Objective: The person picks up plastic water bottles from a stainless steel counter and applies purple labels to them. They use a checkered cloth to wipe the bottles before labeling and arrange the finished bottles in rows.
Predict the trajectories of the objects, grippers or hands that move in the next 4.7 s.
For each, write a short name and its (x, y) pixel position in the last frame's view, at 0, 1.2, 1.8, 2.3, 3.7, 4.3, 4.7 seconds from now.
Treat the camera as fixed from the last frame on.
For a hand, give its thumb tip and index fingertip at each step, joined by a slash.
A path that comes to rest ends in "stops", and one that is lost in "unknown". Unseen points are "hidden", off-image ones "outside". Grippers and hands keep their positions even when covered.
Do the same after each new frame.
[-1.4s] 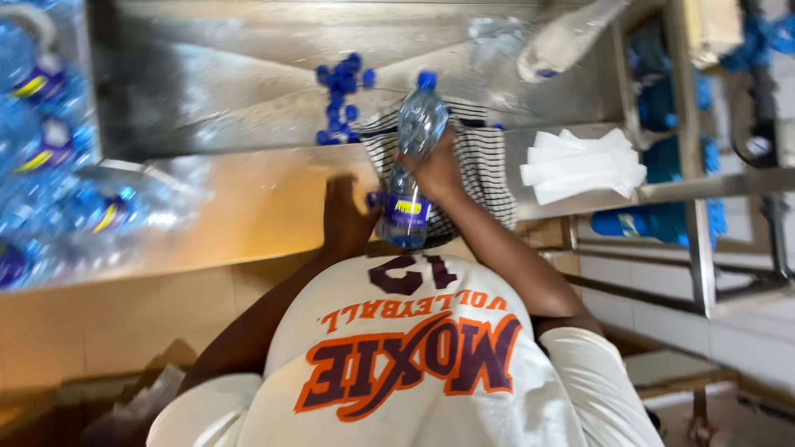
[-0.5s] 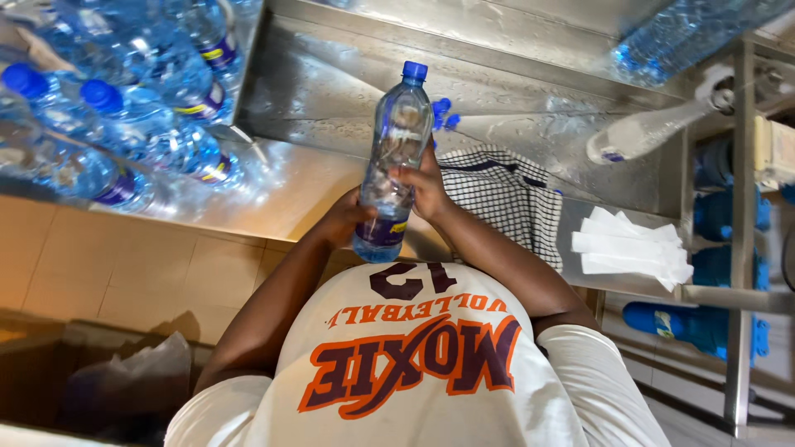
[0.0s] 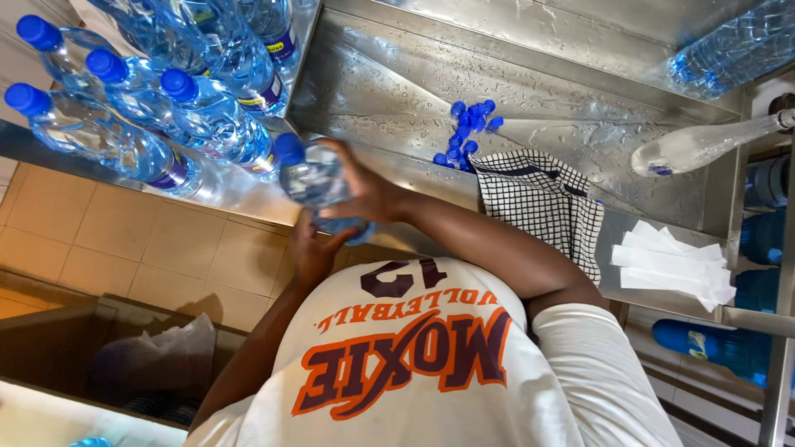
clear water bottle with blue cap: (323, 186) hidden hidden hidden hidden (201, 172) (201, 172)
clear water bottle with blue cap: (733, 50) (733, 50) hidden hidden outside (549, 211) (558, 235)
purple bottle label: hidden hidden hidden outside (421, 180) (489, 185) (543, 199)
left hand: (367, 233)/(329, 210) (460, 196)/(452, 168) (639, 302)/(630, 297) (626, 264)/(618, 263) (428, 178)/(437, 178) (496, 188)/(512, 199) (564, 201)/(564, 216)
right hand: (313, 232)/(307, 147) (749, 341)/(720, 338) outside outside outside (527, 209)/(551, 192) (555, 296)/(593, 287)

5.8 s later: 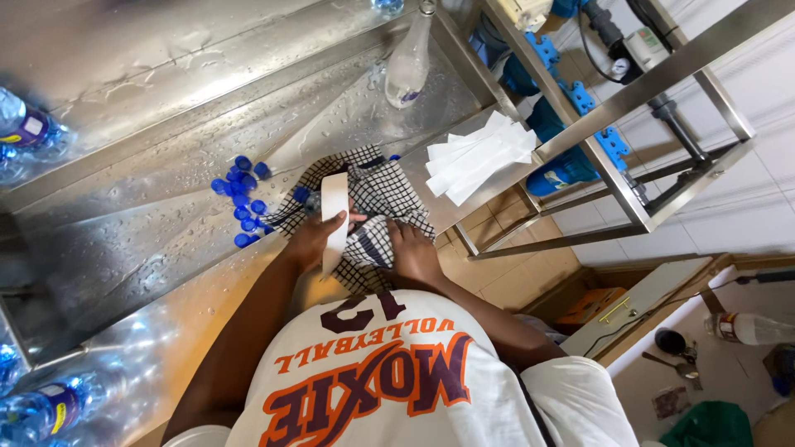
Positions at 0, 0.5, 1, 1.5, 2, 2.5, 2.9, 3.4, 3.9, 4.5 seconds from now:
black and white checkered cloth: (363, 214) (374, 218) (356, 253) stops
purple bottle label: (334, 220) (319, 234) (287, 229) (399, 224) (456, 231) (447, 244) (453, 237) (454, 227) (447, 233) (460, 185)
left hand: (346, 213)/(354, 206) (337, 229)/(353, 229) (298, 243)/(317, 240) (395, 189)/(397, 180) (453, 219)/(457, 201) (455, 228)/(451, 198) (448, 227)/(453, 224) (441, 226)/(452, 228) (441, 225)/(445, 222) (453, 228)/(446, 222)
right hand: (369, 274)/(384, 217) (489, 251)/(498, 226) (337, 246)/(352, 202) (428, 198)/(426, 195) (461, 228)/(458, 223) (468, 220)/(465, 219) (459, 218)/(452, 226) (461, 222)/(452, 228) (451, 236)/(448, 235) (462, 233)/(456, 232)

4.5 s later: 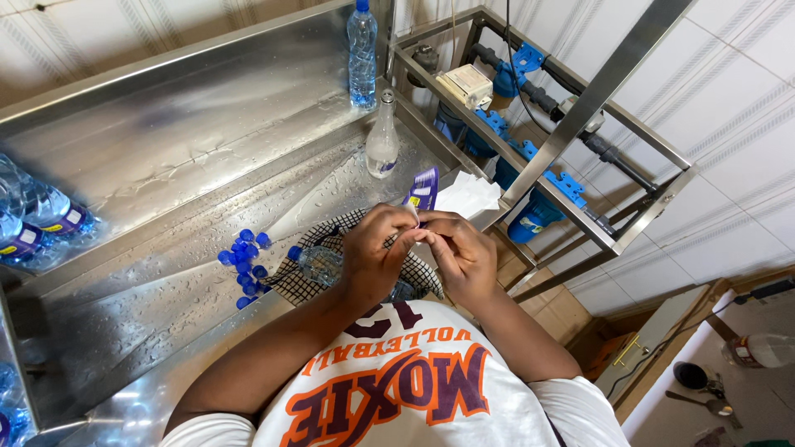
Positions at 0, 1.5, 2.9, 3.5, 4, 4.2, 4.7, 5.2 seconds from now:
purple bottle label: (421, 199) (420, 243) (401, 219) (381, 275) (366, 314) (367, 318) stops
left hand: (421, 233)/(416, 231) (417, 253)/(412, 256) (392, 223)/(389, 207) (350, 291)/(345, 300) (343, 342)/(330, 346) (351, 350)/(337, 359) (352, 360)/(342, 373) (347, 351)/(335, 367)
right hand: (429, 236)/(425, 238) (428, 221)/(414, 225) (399, 234)/(411, 238) (415, 262)/(412, 259) (392, 295)/(390, 291) (389, 295)/(390, 290) (390, 287)/(391, 289) (390, 285)/(390, 287)

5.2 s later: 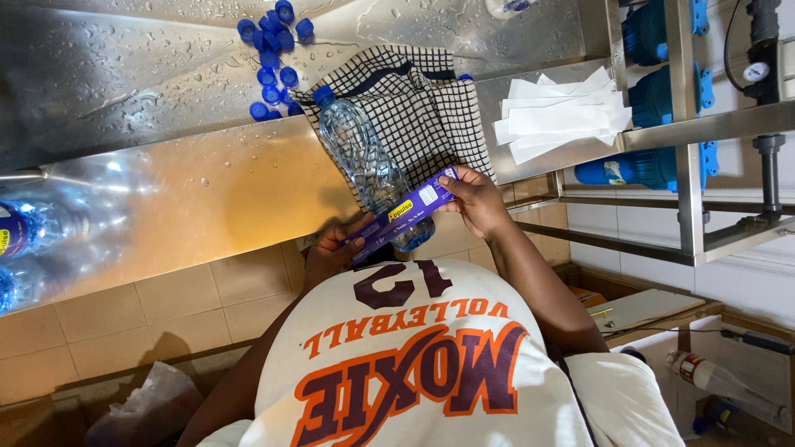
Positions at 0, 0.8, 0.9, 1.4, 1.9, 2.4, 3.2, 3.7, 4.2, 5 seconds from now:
clear water bottle with blue cap: (370, 169) (370, 169) (370, 169) (370, 169) (370, 169) (364, 170) (283, 159) (150, 223) (119, 234) (29, 205)
purple bottle label: (400, 214) (396, 218) (396, 217) (388, 222) (386, 228) (381, 228) (325, 235) (223, 275) (166, 277) hidden
left hand: (369, 242)/(350, 254) (364, 244)/(343, 254) (363, 245)/(343, 253) (358, 241)/(341, 249) (356, 238)/(340, 248) (355, 231)/(341, 241) (296, 249)/(299, 232) (143, 285)/(180, 241) (47, 263)/(64, 243) outside
right hand: (441, 182)/(439, 183) (437, 185)/(436, 187) (436, 185)/(435, 187) (416, 195)/(416, 199) (422, 201)/(417, 200) (350, 182)/(387, 119) (260, 195)/(235, 110) (80, 312)/outside (7, 353)/outside (16, 297)/outside

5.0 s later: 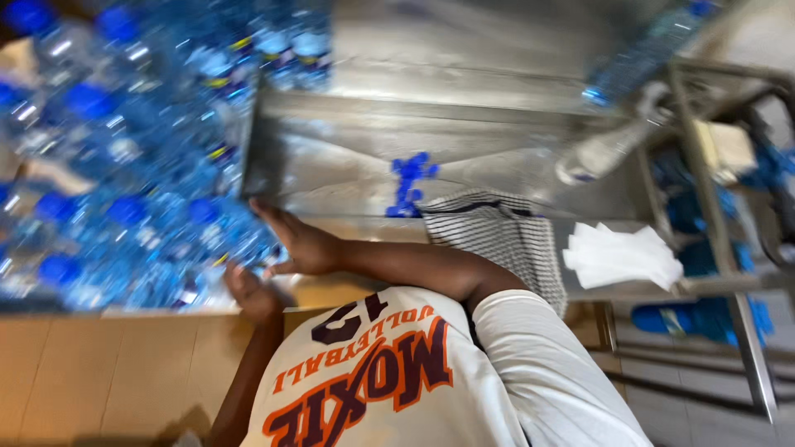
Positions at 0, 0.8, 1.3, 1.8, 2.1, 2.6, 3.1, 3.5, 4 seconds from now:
clear water bottle with blue cap: (648, 55) (648, 55) (651, 42) (668, 61) (728, 120) (515, 247) (508, 257) (509, 253) (492, 253)
black and white checkered cloth: (497, 242) (497, 242) (497, 242) (497, 242) (497, 242) (497, 242) (478, 247) (499, 255) (486, 247)
left hand: (232, 261)/(221, 249) (517, 276)/(525, 248) (502, 269)/(517, 243) (504, 276)/(516, 247) (505, 263)/(519, 244) (522, 304)/(508, 236) (503, 288)/(520, 248) (506, 263)/(509, 247) (482, 257)/(503, 250)
right hand: (252, 289)/(235, 198) (688, 103)/(684, 100) (627, 32)/(659, 30) (657, 38)/(692, 49) (710, 106)/(759, 130) (472, 234)/(492, 224) (519, 313)/(535, 309) (526, 293)/(522, 277) (479, 296)/(508, 261)

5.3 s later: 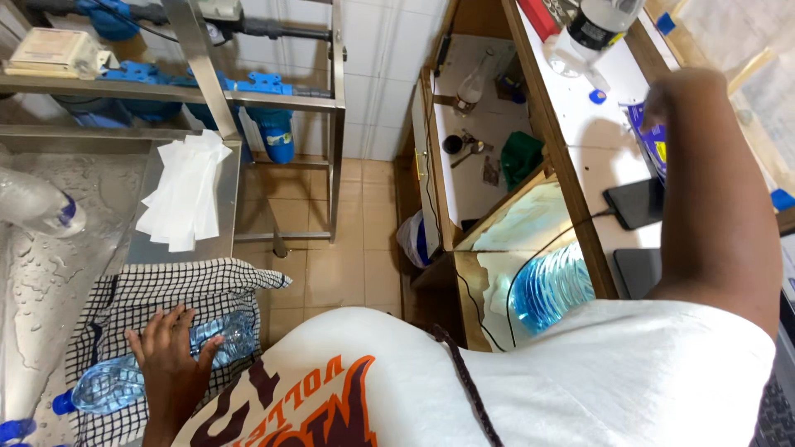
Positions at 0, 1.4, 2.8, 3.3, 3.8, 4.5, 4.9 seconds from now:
purple bottle label: (648, 130) (129, 304) (142, 344) (120, 328) (70, 360) (124, 301) (131, 315)
white label backing strip: hidden hidden hidden (125, 287) (125, 302) (151, 271) (168, 200)
left hand: (219, 335)/(193, 314) (95, 293)/(84, 283) (120, 349)/(119, 344) (137, 352)/(109, 354) (142, 340)/(133, 335) (148, 335)/(144, 340) (93, 314)/(90, 332)
right hand: (639, 141)/(661, 117) (160, 295)/(123, 273) (135, 337)/(137, 334) (160, 241)/(159, 245) (140, 331)/(106, 251) (144, 214)/(170, 237) (161, 161)/(179, 168)

